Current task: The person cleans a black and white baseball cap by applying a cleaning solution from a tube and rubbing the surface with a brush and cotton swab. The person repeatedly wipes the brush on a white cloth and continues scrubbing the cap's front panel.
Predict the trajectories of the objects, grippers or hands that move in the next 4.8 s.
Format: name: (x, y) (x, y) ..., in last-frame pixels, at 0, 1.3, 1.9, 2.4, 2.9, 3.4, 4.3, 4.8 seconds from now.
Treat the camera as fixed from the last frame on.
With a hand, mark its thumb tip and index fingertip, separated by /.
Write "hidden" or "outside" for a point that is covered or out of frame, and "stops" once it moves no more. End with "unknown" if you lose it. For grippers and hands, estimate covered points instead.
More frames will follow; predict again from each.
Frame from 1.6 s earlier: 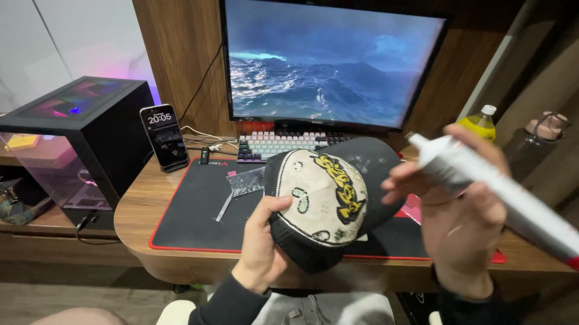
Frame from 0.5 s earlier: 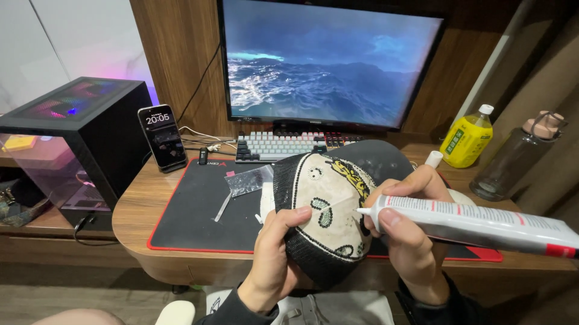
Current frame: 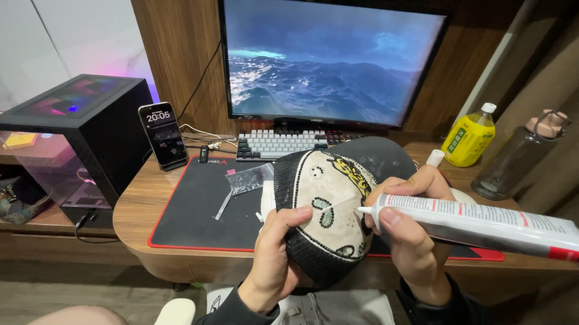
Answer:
black and white baseball cap: (333, 208) (331, 208) (331, 208) (331, 208) (333, 208) (334, 201) (330, 201) (325, 196)
silver and red tube: (472, 225) (470, 220) (469, 216) (471, 216) (475, 220) (469, 219) (468, 234) (460, 259)
left hand: (307, 210)/(320, 208) (306, 210)/(320, 204) (304, 208)/(319, 203) (303, 208)/(306, 212) (310, 213)/(322, 208) (327, 221)/(328, 232) (318, 214)/(329, 219) (310, 208)/(323, 197)
right hand: (387, 212)/(402, 199) (381, 208)/(397, 198) (383, 206)/(398, 194) (386, 206)/(399, 194) (392, 206)/(407, 196) (377, 207)/(396, 201) (369, 220)/(391, 214) (353, 237)/(377, 228)

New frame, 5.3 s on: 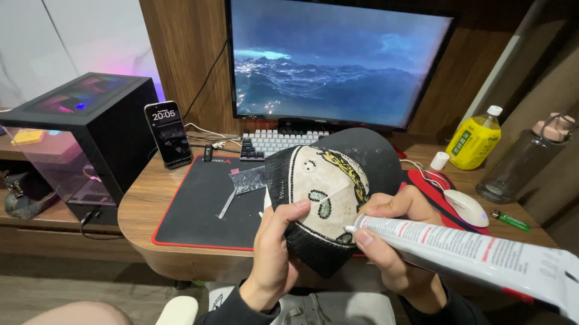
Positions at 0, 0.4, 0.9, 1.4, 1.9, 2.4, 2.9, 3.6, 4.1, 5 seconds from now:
black and white baseball cap: (329, 197) (332, 200) (336, 203) (333, 202) (336, 204) (335, 206) stops
silver and red tube: (466, 255) (470, 250) (475, 241) (474, 246) (482, 250) (472, 246) (473, 240) (472, 248) (468, 255) (479, 227)
left hand: (301, 205)/(302, 205) (300, 201)/(315, 198) (302, 204)/(319, 203) (293, 197)/(313, 186) (291, 194)/(312, 188) (294, 196)/(316, 189) (294, 196)/(315, 190) (301, 201)/(322, 192) (302, 201)/(323, 199) (306, 208)/(311, 209)
right hand: (361, 231)/(383, 223) (370, 226)/(389, 219) (378, 219)/(396, 214) (376, 227)/(395, 221) (395, 234)/(413, 221) (367, 230)/(387, 220) (374, 226)/(392, 217) (367, 228)/(386, 221) (362, 233)/(383, 223) (398, 218)/(409, 205)

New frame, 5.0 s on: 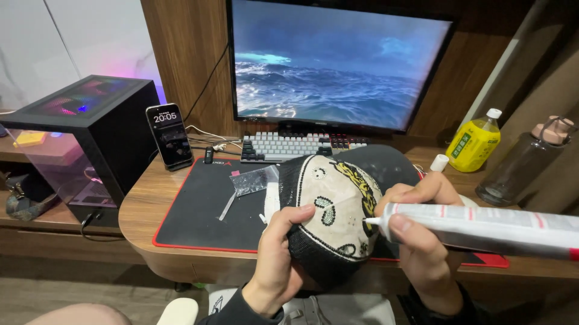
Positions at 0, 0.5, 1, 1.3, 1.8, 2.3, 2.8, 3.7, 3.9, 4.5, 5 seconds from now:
black and white baseball cap: (337, 211) (339, 213) (340, 215) (340, 215) (317, 200) (174, 159) (188, 162) (206, 178) (205, 177) (192, 178) (205, 185)
silver and red tube: (478, 229) (476, 239) (480, 235) (479, 232) (495, 179) (340, 199) (354, 218) hidden hidden (343, 237) (343, 237)
left hand: (306, 210)/(311, 211) (314, 212)/(322, 216) (311, 211)/(326, 206) (309, 208)/(330, 204) (268, 179)/(294, 170) (105, 150)/(125, 129) (123, 147)/(145, 130) (149, 145)/(171, 137) (149, 144)/(171, 136) (136, 146)/(156, 136) (154, 153)/(172, 148)
right hand: (398, 220)/(408, 208) (378, 219)/(393, 209) (386, 211)/(402, 204) (382, 212)/(400, 207) (463, 161)/(434, 173) (327, 199)/(327, 175) (363, 204)/(338, 191) (315, 209)/(315, 198) (314, 207)/(313, 198) (286, 229)/(297, 178) (291, 233)/(301, 181)

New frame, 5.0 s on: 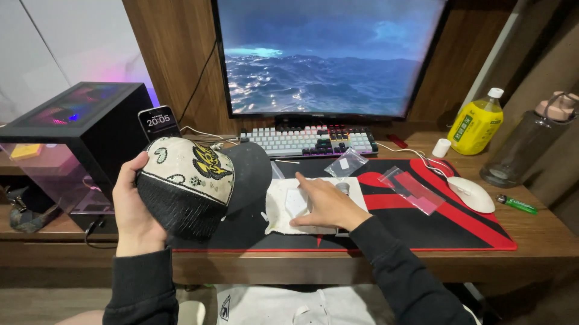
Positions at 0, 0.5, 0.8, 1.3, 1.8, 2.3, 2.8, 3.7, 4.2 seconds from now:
black and white baseball cap: (201, 185) (198, 186) (199, 186) (197, 184) (242, 190) (282, 205) (299, 221) (298, 220) (302, 220)
cotton swab: (288, 162) (288, 162) (288, 162) (288, 162) (313, 133) (345, 96) (327, 222) (317, 230) (321, 225)
left hand: (146, 157)/(165, 150) (144, 154)/(163, 148) (146, 154)/(163, 149) (146, 152)/(164, 147) (189, 151)/(213, 146) (234, 162)/(258, 159) (259, 175)/(290, 174) (257, 175)/(290, 173) (266, 182)/(279, 186)
right hand: (293, 227)/(299, 174) (314, 194)/(311, 182) (314, 201)/(313, 190) (311, 196)/(310, 182) (288, 153)/(285, 149) (350, 112)/(351, 103) (344, 221)/(346, 216) (331, 231)/(335, 225) (338, 225)/(341, 220)

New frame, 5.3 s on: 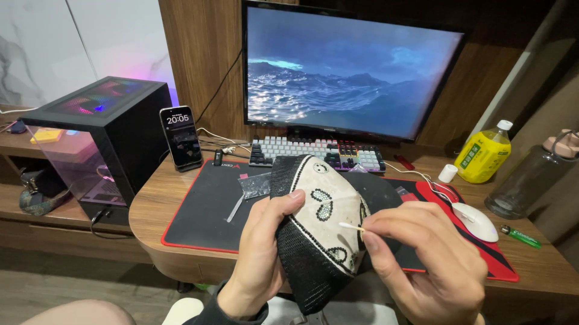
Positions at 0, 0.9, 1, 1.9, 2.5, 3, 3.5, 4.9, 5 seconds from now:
black and white baseball cap: (326, 227) (328, 227) (328, 227) (329, 233) (329, 237) (328, 236) (328, 235) (188, 166) (188, 167)
cotton swab: (353, 227) (356, 221) (355, 219) (367, 213) (366, 216) (365, 217) (358, 217) hidden hidden
left hand: (300, 193)/(305, 221) (303, 197)/(310, 218) (303, 198)/(315, 213) (294, 198)/(290, 213) (293, 192)/(320, 193) (293, 191)/(325, 190) (296, 196)/(297, 209) (129, 151)/(141, 139) (129, 151)/(141, 140)
right hand: (367, 229)/(372, 231) (371, 226)/(373, 221) (369, 226)/(371, 220) (381, 216)/(385, 216) (382, 218)/(383, 221) (380, 220)/(382, 219) (372, 222)/(374, 221) (333, 201)/(339, 200) (320, 201)/(326, 198)

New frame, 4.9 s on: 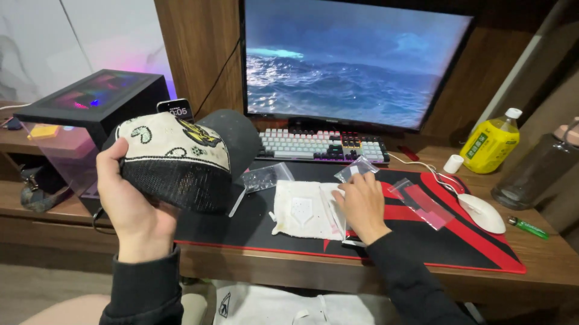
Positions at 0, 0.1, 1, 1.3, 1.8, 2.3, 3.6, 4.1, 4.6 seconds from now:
black and white baseball cap: (185, 159) (186, 160) (194, 158) (200, 160) (216, 168) (217, 169) (217, 169) (221, 172) (287, 189)
white pen-shaped brush with pink end: (331, 213) (331, 213) (337, 199) (333, 193) (326, 188) (321, 178) (313, 181) (338, 175) (431, 175)
left hand: (124, 144)/(136, 131) (124, 144)/(136, 132) (128, 139)/(144, 125) (139, 137)/(157, 120) (167, 130)/(179, 126) (165, 130)/(177, 127) (166, 130)/(179, 129) (176, 133)/(185, 131) (243, 164)/(251, 167)
right hand: (335, 192)/(341, 191) (321, 192)/(327, 189) (319, 191)/(311, 183) (309, 192)/(307, 193) (304, 194)/(305, 194) (303, 187)/(306, 192) (297, 191)/(301, 197) (321, 176)/(318, 184) (393, 176)/(382, 190)

